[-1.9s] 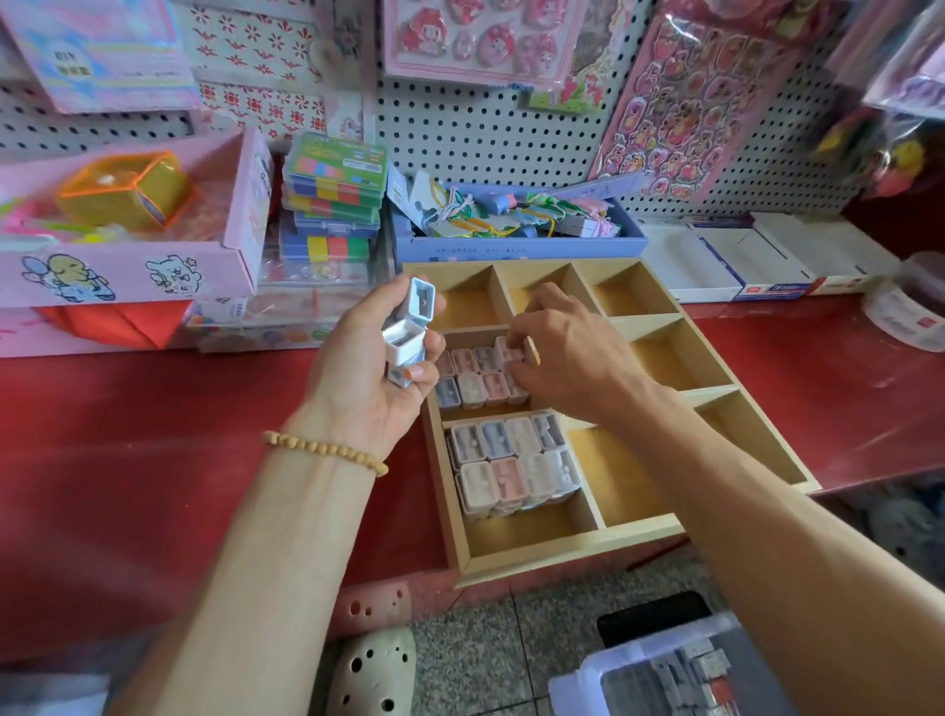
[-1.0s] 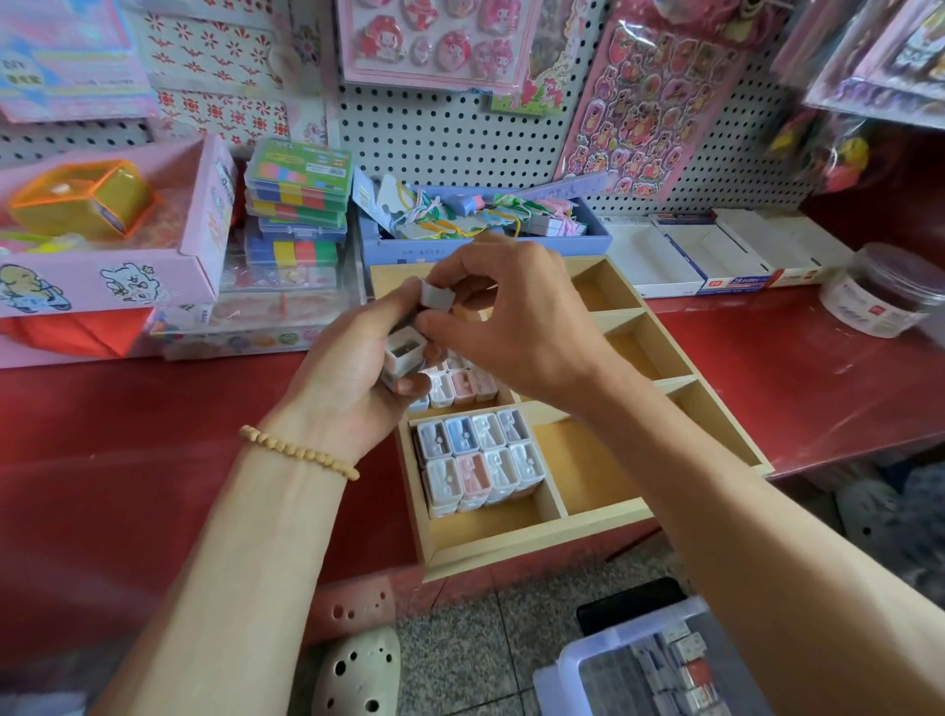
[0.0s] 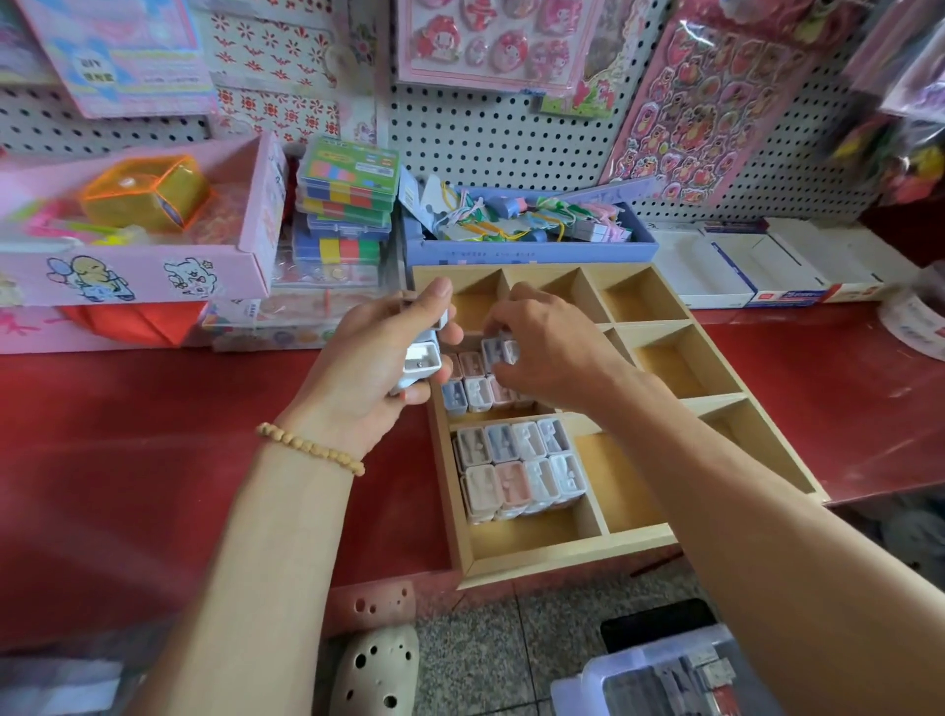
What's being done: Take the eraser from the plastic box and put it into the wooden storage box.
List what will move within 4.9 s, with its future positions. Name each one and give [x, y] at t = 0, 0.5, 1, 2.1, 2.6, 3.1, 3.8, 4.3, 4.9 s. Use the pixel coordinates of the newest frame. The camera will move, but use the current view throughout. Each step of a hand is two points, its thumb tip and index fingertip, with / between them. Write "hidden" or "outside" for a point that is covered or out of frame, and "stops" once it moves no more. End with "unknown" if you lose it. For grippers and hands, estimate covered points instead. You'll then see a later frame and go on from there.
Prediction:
pale gray eraser: [439, 316] [442, 317] [475, 331] [492, 327] [473, 353] stops
white eraser: [419, 359] [427, 373] [432, 369] [385, 349] [380, 347] [389, 347] [447, 311] [458, 307] [461, 336]
left hand: [450, 281]/[453, 317] [451, 310]/[454, 324] [464, 308]/[471, 320] [395, 288]/[400, 300] [365, 266]/[387, 299] [368, 269]/[390, 303] [416, 267]/[430, 313] [448, 279]/[462, 320] [364, 299]/[387, 300]
right hand: [501, 359]/[489, 339] [504, 318]/[483, 291] [479, 343]/[477, 331] [488, 348]/[486, 315] [461, 367]/[457, 325] [469, 363]/[475, 357] [456, 332]/[465, 312] [462, 288]/[461, 308] [459, 342]/[467, 326]

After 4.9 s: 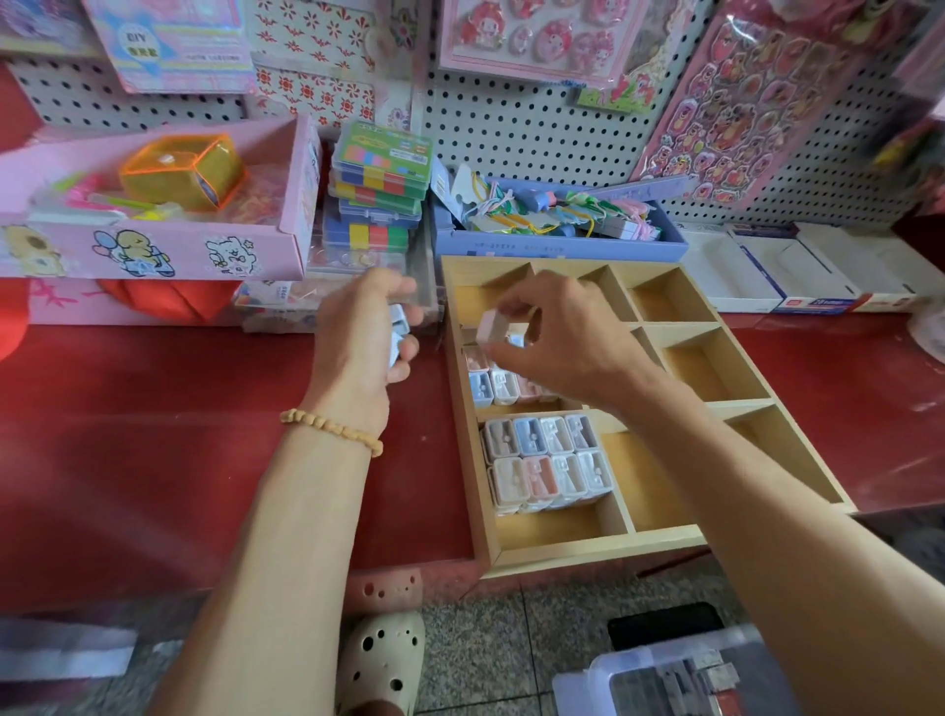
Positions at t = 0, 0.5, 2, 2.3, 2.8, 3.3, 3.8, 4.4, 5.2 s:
white eraser: [492, 328] [477, 351] hidden hidden [480, 357] stops
pale blue eraser: [394, 347] [402, 336] [523, 305] [553, 350] [550, 372] hidden hidden [551, 380] [551, 380]
light blue eraser: [399, 317] [373, 297] [464, 315] [474, 315] [479, 309] [500, 330] [530, 340] [544, 338] [528, 377]
left hand: [398, 287]/[421, 289] [404, 311]/[398, 262] [503, 296]/[520, 293] [466, 323]/[482, 288] [485, 309]/[488, 295] [499, 302]/[485, 308] [531, 311]/[522, 320] [509, 309]/[513, 325] [464, 419]/[462, 412]
right hand: [490, 334]/[497, 318] [479, 358]/[476, 334] [505, 329]/[527, 302] [550, 359]/[552, 334] [551, 380]/[529, 344] [519, 347]/[505, 278] [502, 352]/[515, 314] [544, 357]/[554, 326] [536, 383]/[538, 335]

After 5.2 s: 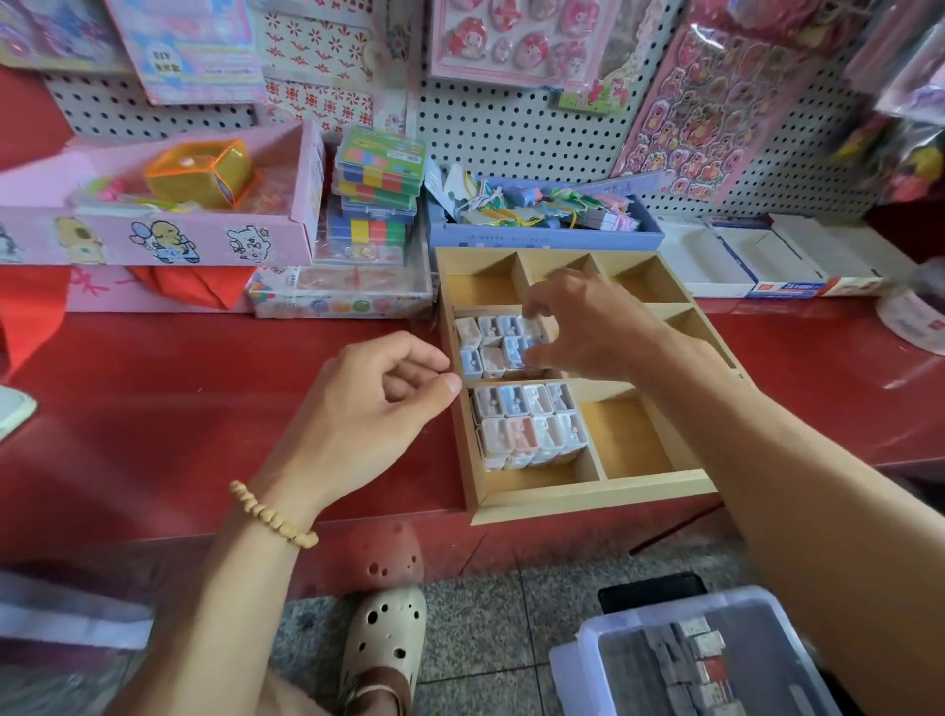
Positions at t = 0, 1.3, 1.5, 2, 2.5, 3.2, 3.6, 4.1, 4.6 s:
blue and white eraser: hidden hidden hidden hidden hidden outside outside outside [828, 707]
grayish white eraser: hidden hidden hidden hidden hidden hidden outside outside [787, 694]
left hand: [453, 377]/[451, 373] outside outside outside outside outside outside outside [832, 694]/[840, 678]
right hand: [521, 355]/[522, 314] outside outside outside outside outside outside outside outside

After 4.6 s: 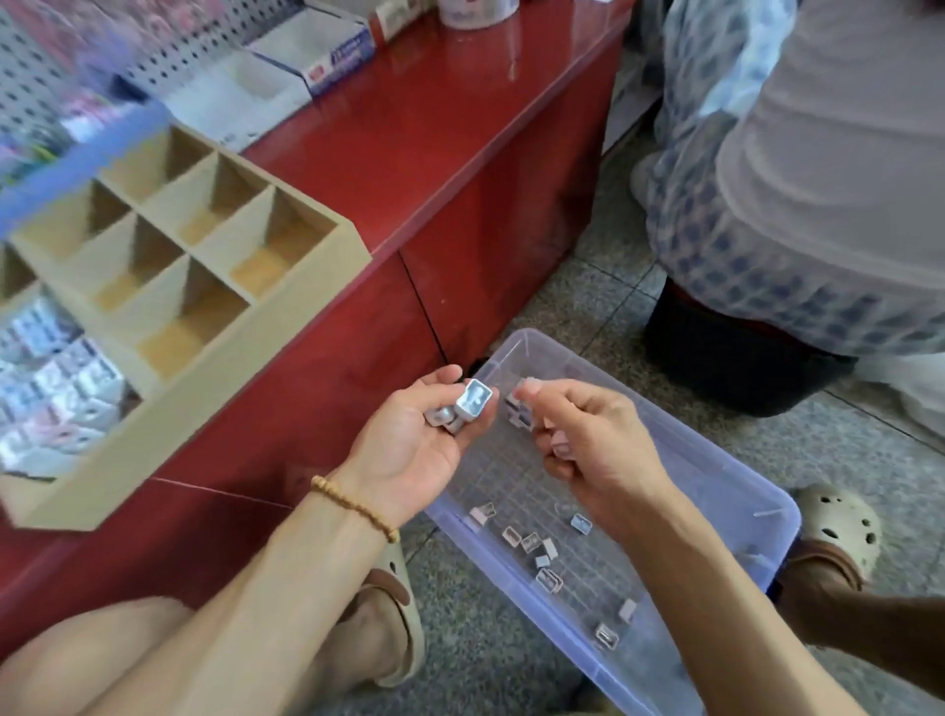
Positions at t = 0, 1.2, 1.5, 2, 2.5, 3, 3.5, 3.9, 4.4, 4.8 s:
blue and white eraser: [472, 399] outside outside outside outside outside outside outside outside outside
grayish white eraser: [440, 416] outside outside outside outside outside outside outside outside outside
pink eraser: [563, 444] [31, 235] hidden hidden hidden outside outside outside hidden hidden
left hand: [473, 387]/[467, 372] outside outside outside outside outside outside outside outside outside
right hand: [520, 388]/[518, 407] outside outside outside outside outside outside outside outside outside

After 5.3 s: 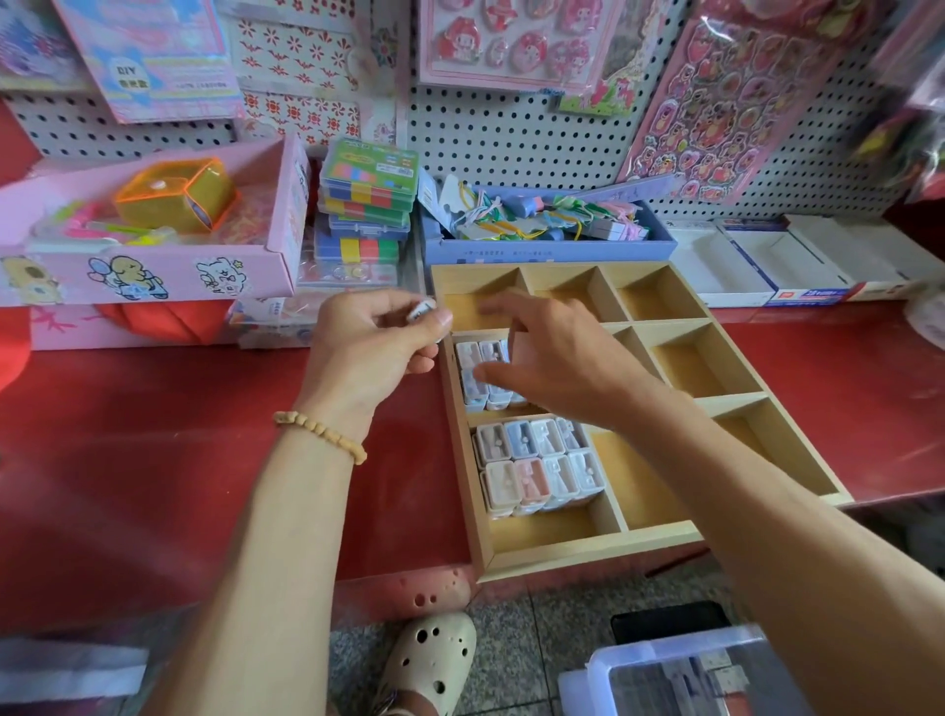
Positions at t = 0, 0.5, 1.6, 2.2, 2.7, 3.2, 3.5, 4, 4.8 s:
grayish white eraser: [422, 310] [503, 338] [547, 340] [539, 342] hidden hidden hidden [536, 343] [536, 343]
pink eraser: hidden [555, 343] hidden hidden [581, 341] [564, 334] [567, 340] [506, 331] [515, 345]
pink eraser: hidden hidden hidden hidden [594, 363] [622, 381] [630, 370] [635, 356] [626, 358]
left hand: [447, 316]/[443, 310] [499, 326]/[499, 328] [478, 331]/[468, 330] [483, 331]/[473, 330] [544, 339]/[531, 311] [574, 362]/[571, 321] [582, 364]/[584, 323] [513, 352]/[511, 321] [541, 361]/[523, 313]
right hand: [470, 366]/[469, 308] [505, 354]/[501, 319] [534, 357]/[535, 329] [523, 356]/[529, 324] [551, 288]/[544, 322] [588, 328]/[564, 362] [604, 299]/[585, 346] [620, 369]/[605, 334] [623, 335]/[599, 334]

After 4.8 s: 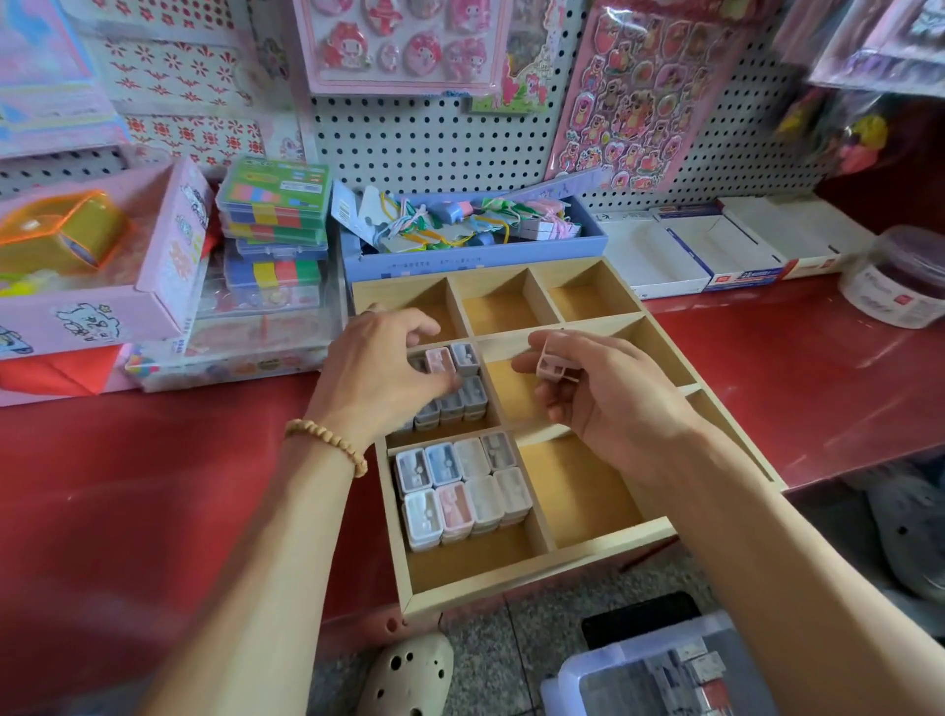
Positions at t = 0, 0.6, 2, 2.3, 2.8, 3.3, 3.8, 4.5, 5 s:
pink eraser: [552, 365] [504, 369] [418, 364] stops
pale pink eraser: hidden hidden [528, 346] [515, 350] [462, 365] [394, 370] [393, 373] [436, 417] [498, 483]
left hand: [466, 375]/[445, 327] [507, 398]/[518, 352] [454, 384]/[431, 345] [460, 379]/[442, 340] [483, 386]/[478, 339] [425, 381]/[415, 343] [401, 384]/[397, 355] [509, 418]/[499, 376] outside
right hand: [545, 342]/[522, 342] [495, 355]/[470, 369] [515, 345]/[521, 344] [506, 351]/[522, 348] [459, 356]/[485, 365] [469, 341]/[476, 358] [549, 360]/[546, 369] [600, 372]/[604, 380] outside

